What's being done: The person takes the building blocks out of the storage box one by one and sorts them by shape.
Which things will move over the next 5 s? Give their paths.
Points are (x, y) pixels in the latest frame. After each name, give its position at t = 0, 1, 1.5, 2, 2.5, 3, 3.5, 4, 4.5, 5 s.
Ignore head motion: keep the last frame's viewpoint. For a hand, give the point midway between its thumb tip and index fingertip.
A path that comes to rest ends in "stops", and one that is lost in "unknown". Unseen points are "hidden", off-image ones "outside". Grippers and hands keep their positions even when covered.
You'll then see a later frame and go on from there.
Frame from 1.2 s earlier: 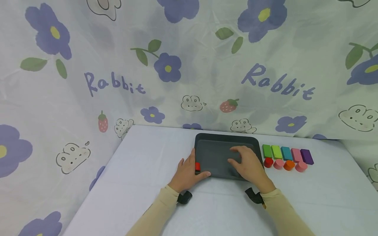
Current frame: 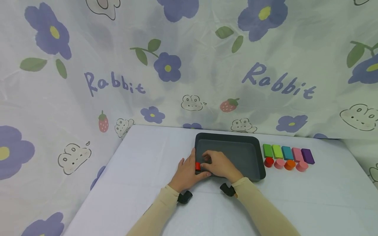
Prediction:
red building block: (198, 167) (198, 166) (198, 166) (199, 165) (206, 160) (219, 156) (230, 155) (245, 157) (262, 156) (279, 157)
right hand: (195, 162) (189, 164) (188, 168) (190, 168) (197, 162) (210, 158) (223, 158) (239, 158) (255, 157) (273, 159)

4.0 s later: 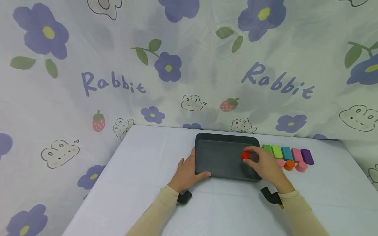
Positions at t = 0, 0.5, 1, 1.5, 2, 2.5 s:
red building block: (246, 155) (262, 154) (279, 155) (297, 158) (309, 160) (315, 162)
right hand: (239, 157) (255, 155) (273, 157) (290, 159) (304, 161) (311, 163)

